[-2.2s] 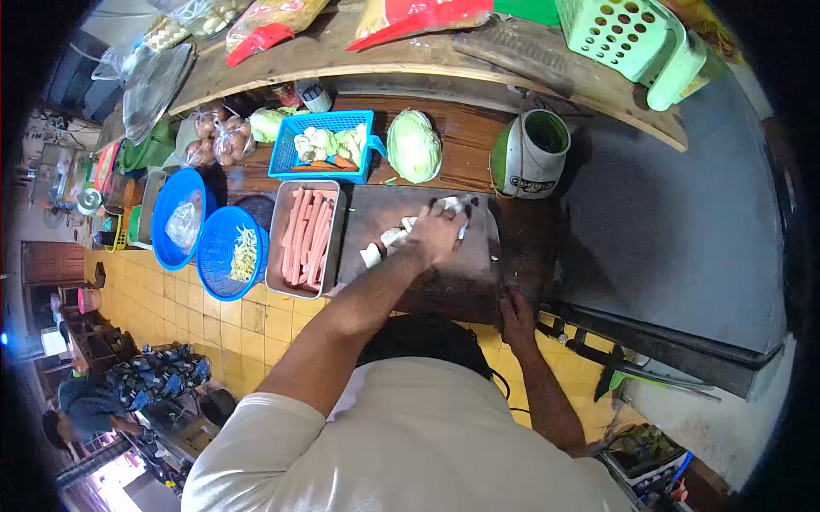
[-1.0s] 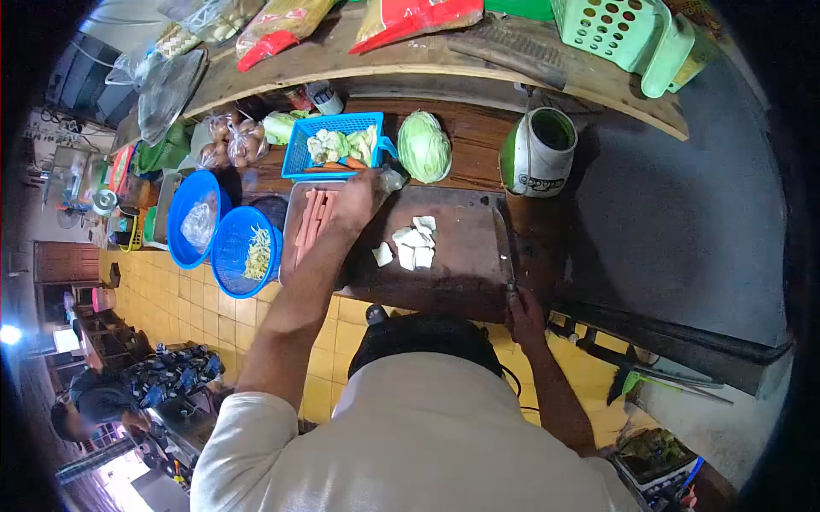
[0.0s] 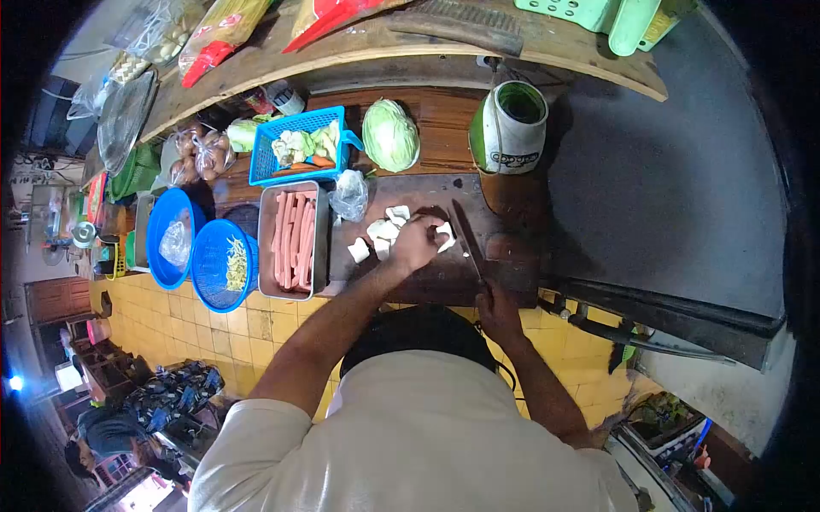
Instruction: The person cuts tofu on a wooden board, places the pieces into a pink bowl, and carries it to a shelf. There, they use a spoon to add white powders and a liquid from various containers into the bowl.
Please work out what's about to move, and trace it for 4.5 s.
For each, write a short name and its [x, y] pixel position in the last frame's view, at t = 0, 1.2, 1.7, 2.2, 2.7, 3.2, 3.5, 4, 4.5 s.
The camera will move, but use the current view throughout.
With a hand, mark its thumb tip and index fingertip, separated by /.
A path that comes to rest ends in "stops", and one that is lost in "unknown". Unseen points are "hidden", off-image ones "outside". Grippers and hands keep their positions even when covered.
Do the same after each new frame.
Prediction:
kitchen knife: [469, 241] [458, 259] [471, 274] [456, 259] [457, 263] [457, 267] [476, 293] [460, 205] [436, 212]
left hand: [439, 239]/[438, 225] [441, 245]/[456, 226] [437, 243]/[454, 226] [430, 242]/[460, 229] [433, 247]/[453, 241] [433, 246]/[451, 241] [428, 245]/[452, 238] [363, 264]/[361, 245] [376, 248]/[377, 237]
right hand: [478, 297]/[484, 281] [464, 288]/[472, 277] [492, 330]/[495, 317] [461, 299]/[473, 283] [460, 294]/[471, 279] [463, 299]/[467, 285] [497, 339]/[499, 323] [482, 260]/[485, 231] [427, 248]/[436, 221]

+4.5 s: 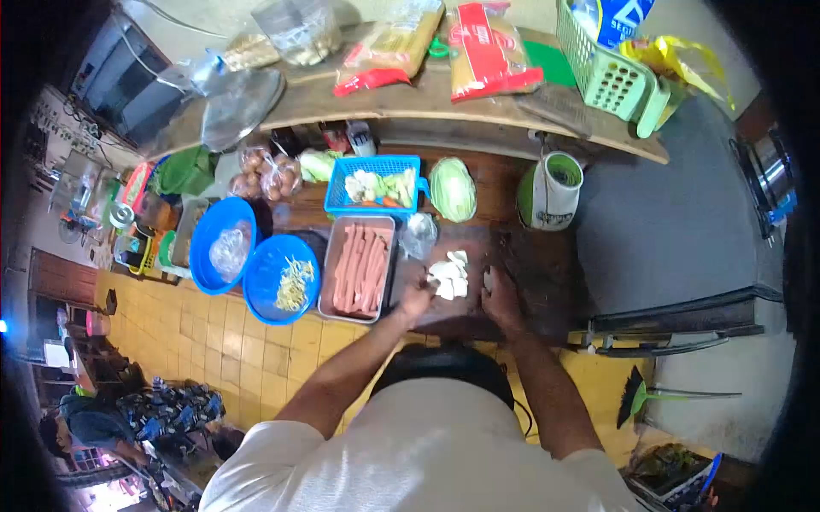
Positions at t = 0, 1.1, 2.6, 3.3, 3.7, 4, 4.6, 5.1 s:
left hand: [437, 284]/[437, 275] [493, 390]/[488, 397] [665, 442]/[661, 439] [705, 425]/[702, 423] [712, 418]/[709, 417] [740, 396]/[738, 394] [754, 398]/[753, 397] [749, 417]/[748, 417]
right hand: [483, 286]/[492, 264] [541, 500]/[537, 498] [677, 504]/[673, 504] [686, 477]/[683, 479] [714, 455]/[711, 457] [716, 459]/[714, 461] [726, 447]/[727, 446] [729, 475]/[728, 474]

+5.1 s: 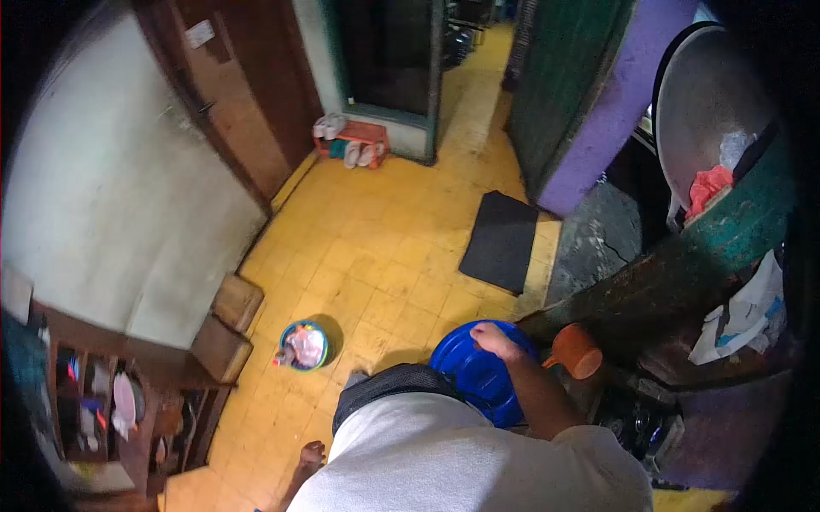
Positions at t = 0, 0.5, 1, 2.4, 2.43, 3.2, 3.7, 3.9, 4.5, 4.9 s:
small pink plastic bowl: hidden hidden hidden [757, 328] [757, 328] [757, 328] [757, 328] [758, 327] [761, 361] [779, 240]
left hand: [323, 444]/[322, 439] [318, 226]/[314, 227] [457, 170]/[452, 172] [642, 186]/[640, 187] [642, 185]/[640, 186] [652, 177]/[651, 178] [646, 182]/[647, 183] [645, 184]/[643, 184] [670, 191]/[667, 190] [700, 200]/[699, 203]
right hand: [471, 333]/[473, 339] [467, 338]/[466, 346] [555, 237]/[553, 240] [671, 240]/[668, 243] [674, 237]/[671, 240] [705, 217]/[703, 218] [765, 271]/[764, 273] [763, 319]/[763, 318] [764, 352]/[765, 355] [773, 228]/[776, 232]

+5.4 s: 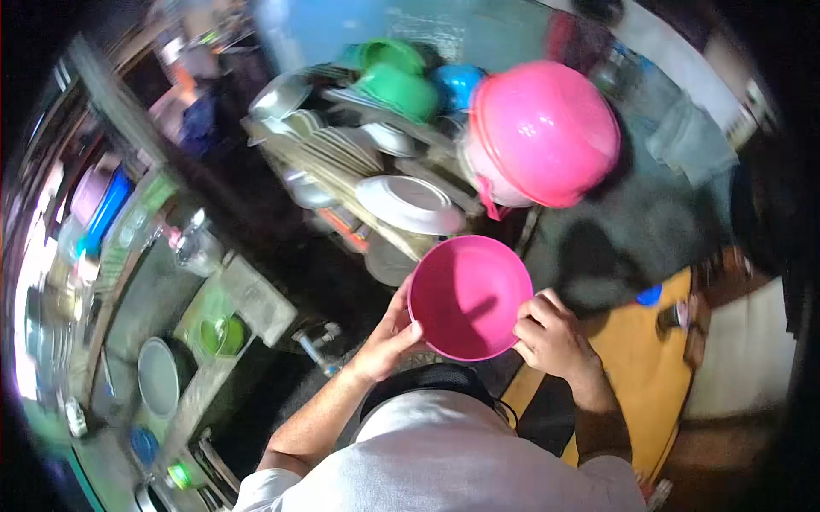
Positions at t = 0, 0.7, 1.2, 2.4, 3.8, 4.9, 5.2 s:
small pink plastic bowl: [470, 297] [650, 329] [699, 344] [680, 245] [595, 149] [447, 54] [422, 43]
left hand: [419, 324]/[419, 280] [661, 329]/[658, 311] [709, 339]/[710, 331] [690, 242]/[683, 235] [600, 142]/[588, 137] [452, 47]/[443, 49] [425, 36]/[419, 38]
right hand: [518, 341]/[525, 332] [677, 379]/[671, 379] [684, 388]/[676, 385] [705, 315]/[703, 317] [623, 141]/[623, 143] [514, 66]/[515, 69] [492, 64]/[493, 66]

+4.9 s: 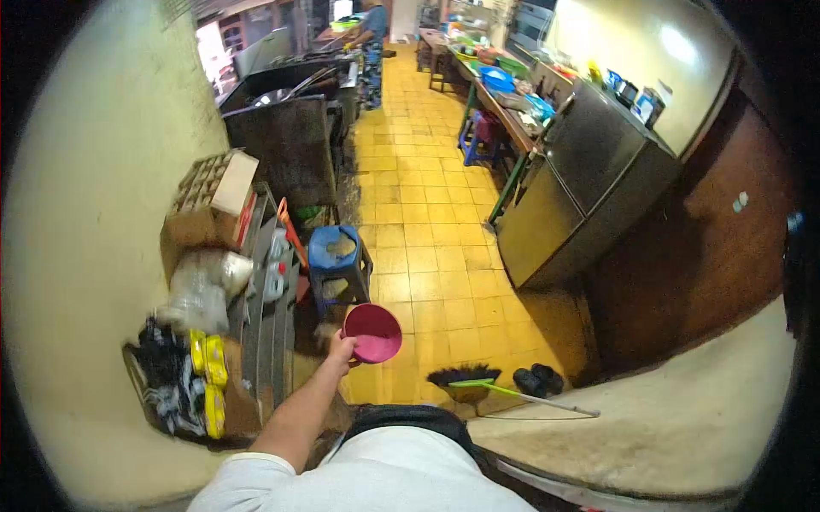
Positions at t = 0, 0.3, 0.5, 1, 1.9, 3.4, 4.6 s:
small pink plastic bowl: [372, 333] [388, 256] [373, 227] [365, 169] [385, 104] [402, 57] [428, 32]
left hand: [358, 343]/[352, 330] [374, 265]/[374, 256] [365, 233]/[364, 233] [360, 171]/[361, 175] [381, 103]/[376, 104] [400, 56]/[399, 57] [424, 30]/[425, 32]
right hand: [484, 438]/[482, 443] [472, 392]/[470, 398] [477, 346]/[479, 350] [487, 189]/[486, 193] [470, 115]/[471, 117] [441, 40]/[441, 42] [453, 44]/[455, 45]

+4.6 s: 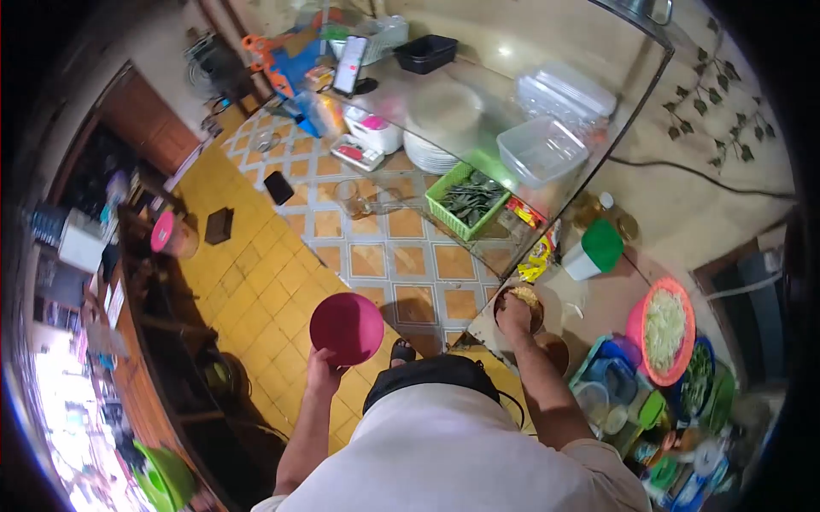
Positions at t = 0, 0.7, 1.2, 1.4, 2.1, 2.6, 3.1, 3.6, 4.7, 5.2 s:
small pink plastic bowl: [346, 329] [440, 276] [461, 288] [463, 295] [448, 308] [437, 309] [433, 294] [467, 319] outside outside
handful of yellowish food bits: hidden [523, 315] [512, 302] [469, 299] [446, 313] [440, 314] [435, 298] [461, 322] outside outside
left hand: [333, 353]/[328, 333] [410, 276]/[425, 264] [432, 283]/[444, 271] [438, 290]/[456, 276] [419, 307]/[438, 296] [412, 318]/[427, 304] [405, 294]/[423, 286] [439, 311]/[460, 300] outside outside
right hand: [499, 307]/[505, 300] [527, 309]/[531, 307] [527, 295]/[529, 292] [475, 300]/[477, 291] [476, 305]/[475, 298] [506, 312]/[505, 311] [505, 305]/[504, 306] [511, 328]/[514, 325] outside outside

